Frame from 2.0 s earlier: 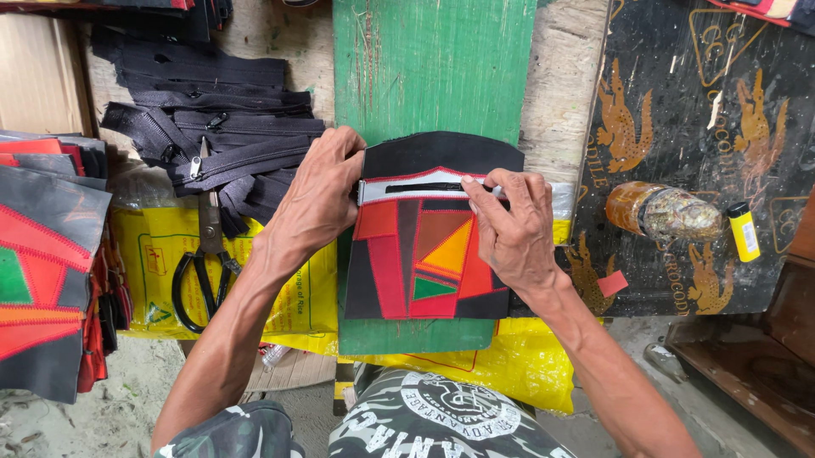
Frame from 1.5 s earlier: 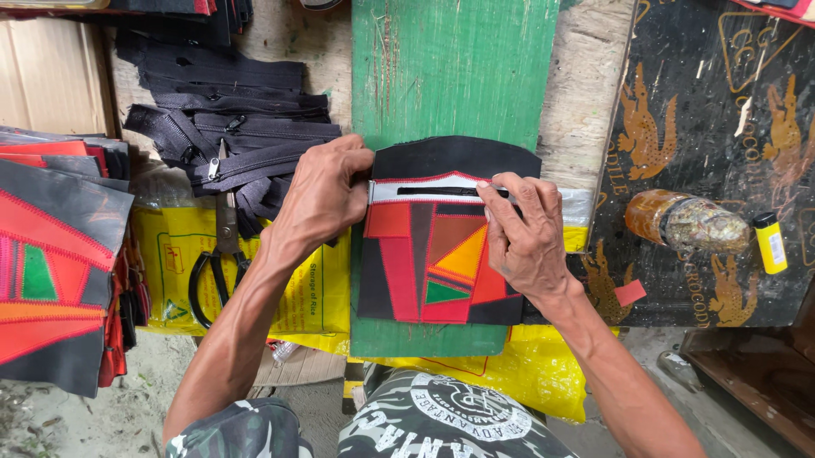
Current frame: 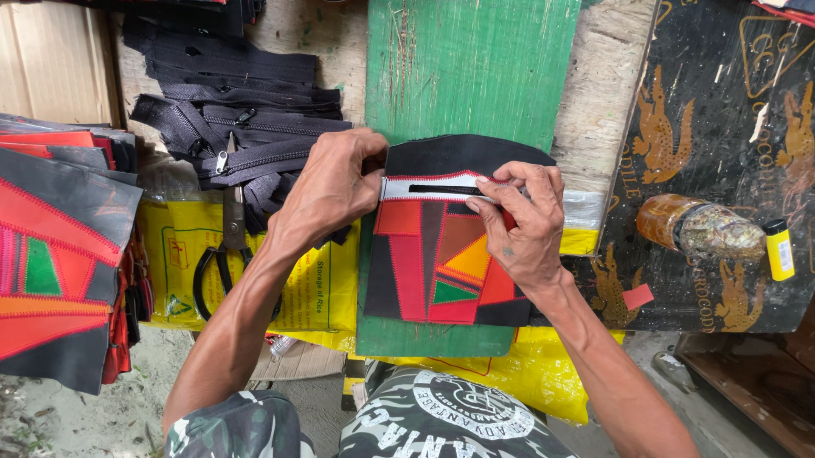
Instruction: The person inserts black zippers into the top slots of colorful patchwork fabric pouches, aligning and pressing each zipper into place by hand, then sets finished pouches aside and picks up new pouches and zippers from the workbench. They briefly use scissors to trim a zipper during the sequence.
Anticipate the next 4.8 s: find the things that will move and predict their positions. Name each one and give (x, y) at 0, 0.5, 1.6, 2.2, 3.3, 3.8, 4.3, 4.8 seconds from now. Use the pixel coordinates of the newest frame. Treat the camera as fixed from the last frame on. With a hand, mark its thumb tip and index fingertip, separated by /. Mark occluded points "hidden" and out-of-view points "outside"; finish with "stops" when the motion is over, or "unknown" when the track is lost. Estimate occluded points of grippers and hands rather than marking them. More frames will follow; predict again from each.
left hand: (387, 171)/(379, 161) (385, 175)/(381, 163) (367, 171)/(366, 166) (367, 170)/(363, 166) (369, 172)/(362, 168) (367, 173)/(361, 167) (365, 174)/(360, 166) (368, 169)/(369, 163)
right hand: (472, 202)/(478, 180) (473, 201)/(461, 183) (476, 202)/(443, 179) (476, 203)/(442, 177) (434, 203)/(417, 176) (414, 195)/(407, 173) (412, 194)/(407, 166) (417, 191)/(402, 168)

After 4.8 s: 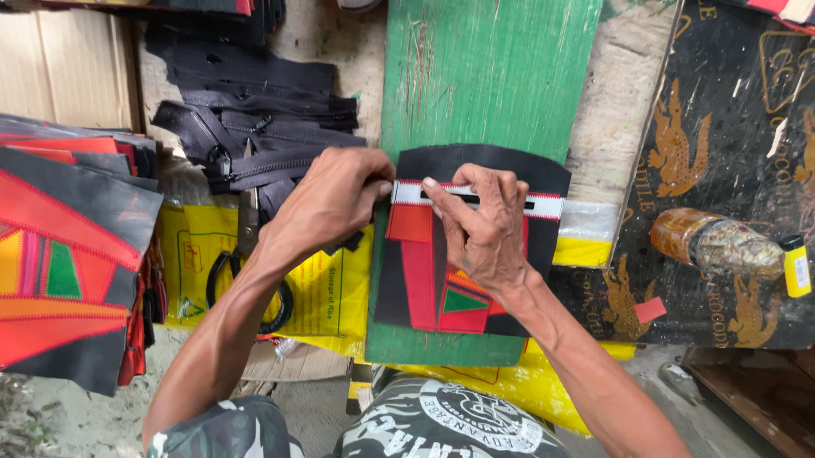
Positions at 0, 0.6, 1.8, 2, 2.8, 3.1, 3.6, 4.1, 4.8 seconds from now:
patchwork pouch panel with white zipper strip: (466, 239) (472, 255) (486, 266) (483, 272) (482, 329) (567, 327) (485, 182) (485, 172) (486, 179)
left hand: (390, 183)/(390, 177) (415, 212)/(427, 186) (446, 226)/(463, 207) (418, 226)/(432, 207) (435, 266)/(433, 233) (402, 296)/(410, 302) (471, 313)/(469, 275) (499, 312)/(495, 259) (423, 263)/(402, 236)
right hand: (437, 206)/(424, 183) (447, 220)/(435, 199) (546, 233)/(550, 216) (545, 232)/(554, 212) (558, 287)/(589, 239) (683, 352)/(737, 355) (515, 305)/(509, 302) (514, 297)/(508, 281) (543, 288)/(545, 278)

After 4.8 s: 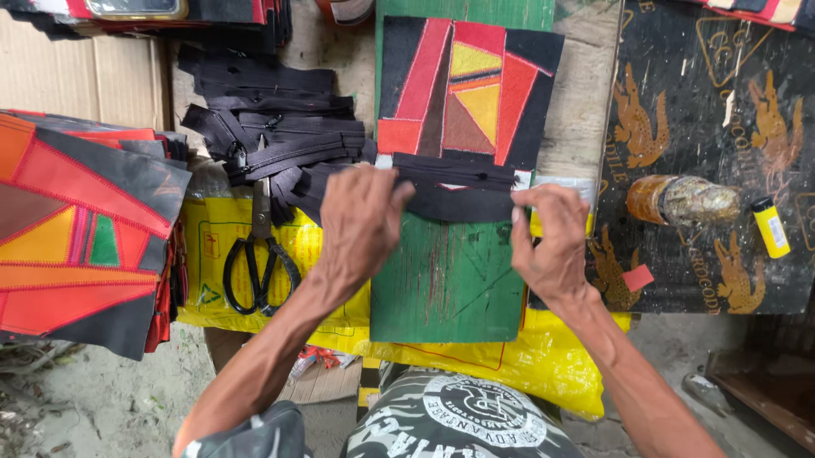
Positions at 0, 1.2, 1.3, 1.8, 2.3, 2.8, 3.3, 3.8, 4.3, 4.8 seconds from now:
left hand: (417, 199)/(398, 175) (423, 148)/(399, 136) (428, 141)/(404, 129) (482, 160)/(457, 144) (481, 160)/(456, 142) (447, 156)/(422, 139) (409, 146)/(382, 136) (486, 243)/(483, 199) (428, 236)/(398, 193) (428, 234)/(398, 194)
right hand: (520, 215)/(520, 200) (445, 151)/(466, 136) (463, 143)/(478, 133) (489, 160)/(510, 148) (484, 157)/(510, 147) (480, 160)/(509, 144) (508, 159)/(534, 144) (499, 213)/(494, 185) (501, 210)/(499, 180) (514, 219)/(510, 187)

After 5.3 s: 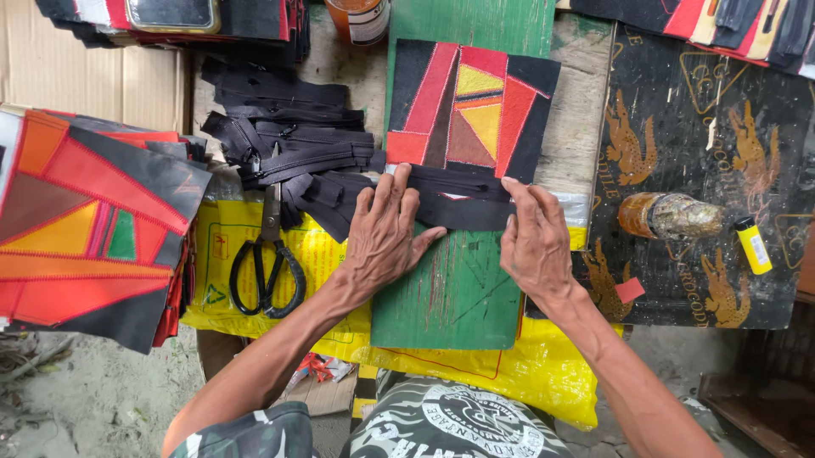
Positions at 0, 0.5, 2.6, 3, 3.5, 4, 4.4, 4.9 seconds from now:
patchwork pouch panel with white zipper strip: (467, 135) (468, 143) (77, 235) stops
patchwork pouch panel with tan slot strip: hidden hidden outside outside (497, 141) (497, 147) (499, 147) (494, 131)
black zipper: hidden hidden outside outside (507, 73) (497, 81) (489, 84) (602, 59)
left hand: (441, 236)/(410, 193) (445, 249)/(414, 203) (404, 203)/(366, 150) (440, 124)/(368, 40) (456, 134)/(454, 78) (463, 130)/(462, 71) (471, 130)/(473, 71) (463, 113)/(466, 62)
right hand: (517, 222)/(512, 178) (530, 217)/(557, 173) outside outside (572, 79)/(594, 25) (513, 88)/(516, 60) (474, 104)/(488, 50) (661, 23)/(656, 1)

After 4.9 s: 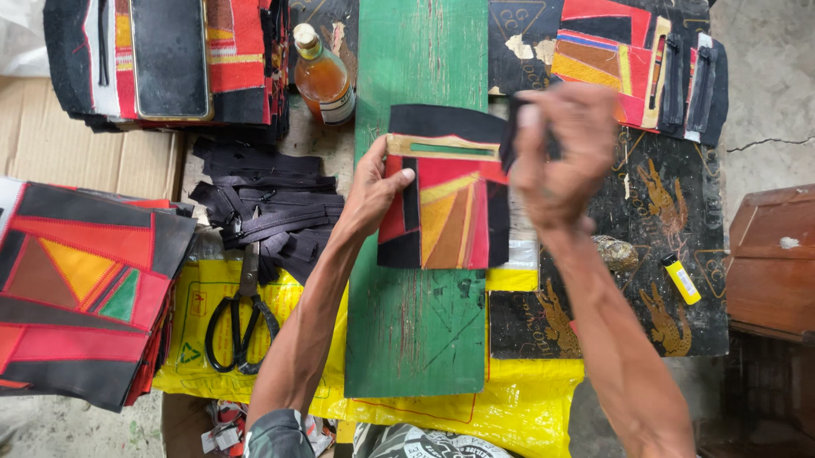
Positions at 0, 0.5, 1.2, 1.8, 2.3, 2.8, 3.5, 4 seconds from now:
patchwork pouch panel with tan slot strip: (444, 188) (433, 176) (427, 147) stops
black zipper: (512, 134) (488, 288) (433, 303) (416, 252) (417, 247) (424, 249) stops
black-handled scissors: (248, 290) (248, 290) (248, 290) (248, 290) (248, 290) (246, 289) (259, 388) (365, 228)
left hand: (416, 175)/(415, 137) (393, 171)/(375, 131) (443, 243)/(459, 234) (385, 248)/(377, 239) (328, 277)/(324, 263) (247, 347)/(225, 329) (253, 432)/(246, 416) (338, 277)/(345, 226)
right hand: (532, 112)/(526, 99) (519, 320)/(511, 308) (480, 296)/(472, 271) (459, 256)/(453, 247) (460, 240)/(461, 232) (461, 127)/(461, 127) (462, 126)/(465, 121) (470, 121)/(474, 122)

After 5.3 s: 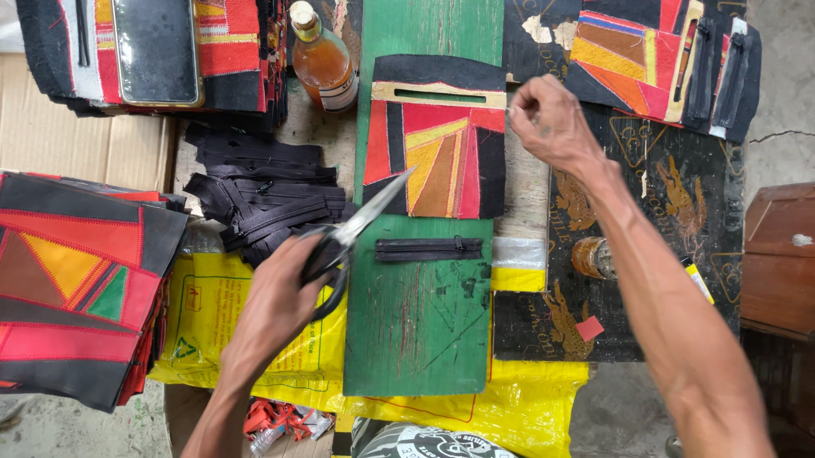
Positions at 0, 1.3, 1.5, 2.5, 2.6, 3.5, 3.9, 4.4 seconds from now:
black-handled scissors: (343, 237) (234, 325) stops
left hand: (318, 280)/(321, 241) (403, 265)/(401, 240) (495, 294)/(506, 267) (629, 285)/(629, 231) (629, 284)/(630, 230) (649, 264)/(640, 243) (653, 267)/(656, 243) (643, 265)/(674, 245)
right hand: (516, 111)/(522, 117) (700, 261)/(692, 254) (684, 254)/(674, 245) (641, 284)/(647, 278) (652, 285)/(657, 277) (647, 285)/(648, 268) (675, 296)/(678, 281) (656, 282)/(655, 272)

